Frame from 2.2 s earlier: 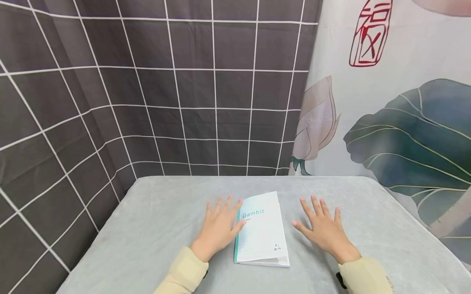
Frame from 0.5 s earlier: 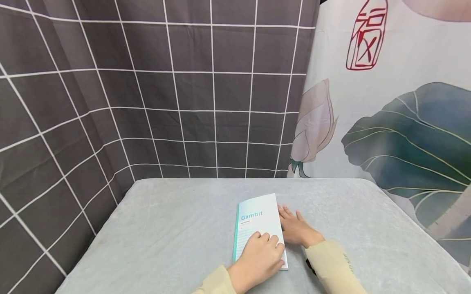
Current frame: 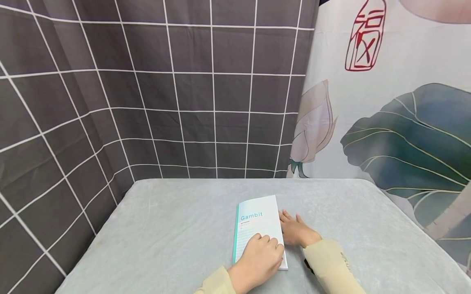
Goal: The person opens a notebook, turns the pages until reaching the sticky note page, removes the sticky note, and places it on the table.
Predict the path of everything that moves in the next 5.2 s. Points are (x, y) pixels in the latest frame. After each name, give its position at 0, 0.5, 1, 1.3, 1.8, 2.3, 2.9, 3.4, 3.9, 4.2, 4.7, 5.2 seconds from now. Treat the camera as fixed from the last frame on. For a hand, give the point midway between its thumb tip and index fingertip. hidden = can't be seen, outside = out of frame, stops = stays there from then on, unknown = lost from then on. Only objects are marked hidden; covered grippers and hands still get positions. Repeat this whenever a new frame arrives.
white notebook with teal spine: (259, 227) (259, 227) (261, 233) (257, 235) (249, 233) (242, 231) (238, 231) (235, 232) (235, 232) (235, 233) (237, 231) (244, 231)
left hand: (283, 256) (276, 249) (258, 232) (241, 222) (220, 210) (208, 212) (199, 218) (194, 225) (194, 231) (195, 231) (207, 220) (233, 231)

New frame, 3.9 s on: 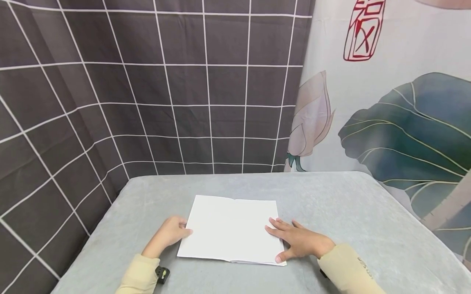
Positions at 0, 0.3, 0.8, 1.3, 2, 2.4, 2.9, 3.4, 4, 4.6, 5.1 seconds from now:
left hand: (191, 229) (192, 229) (204, 218) (230, 229) (269, 261) (273, 262) (272, 262) (271, 261) (264, 253) (252, 242) (226, 225)

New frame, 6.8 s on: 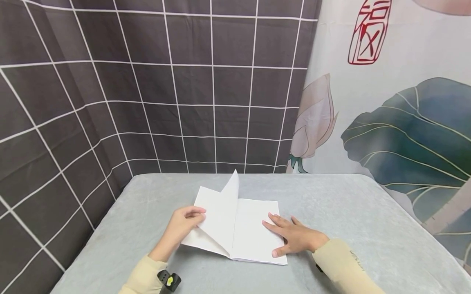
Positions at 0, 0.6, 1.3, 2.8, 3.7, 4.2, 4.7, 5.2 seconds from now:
left hand: (207, 216) (195, 223) (188, 233) (187, 244) (192, 212) (246, 235) (266, 255) (264, 253)

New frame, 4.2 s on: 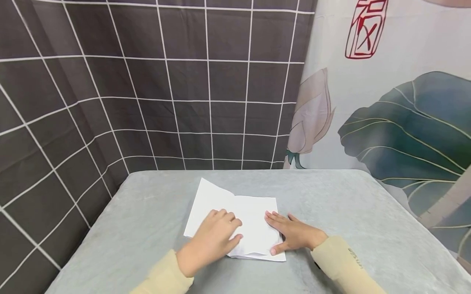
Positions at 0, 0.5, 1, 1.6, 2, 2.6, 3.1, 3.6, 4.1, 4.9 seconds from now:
left hand: (243, 232) (262, 251) (260, 249) (259, 248) (251, 231) (231, 206) (220, 204) (209, 204) (199, 209) (190, 221)

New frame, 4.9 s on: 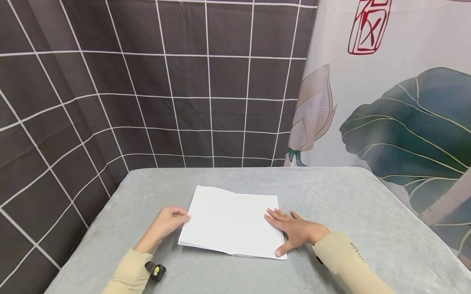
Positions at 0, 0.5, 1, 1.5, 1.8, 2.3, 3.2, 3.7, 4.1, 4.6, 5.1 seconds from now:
left hand: (190, 220) (190, 223) (189, 225) (189, 226) (189, 226) (188, 227) (188, 226) (190, 209) (233, 219) (269, 248) (271, 251)

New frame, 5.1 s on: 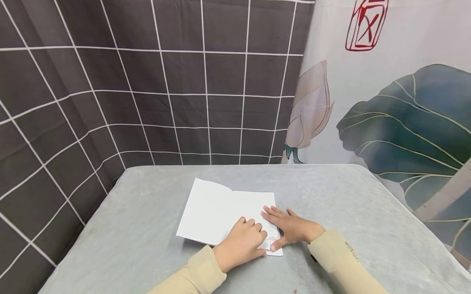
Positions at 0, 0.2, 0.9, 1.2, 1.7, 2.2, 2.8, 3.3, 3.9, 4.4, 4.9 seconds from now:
left hand: (268, 248) (267, 247) (257, 234) (243, 223) (228, 206) (220, 203) (202, 206) (192, 212) (185, 222) (184, 228) (184, 229)

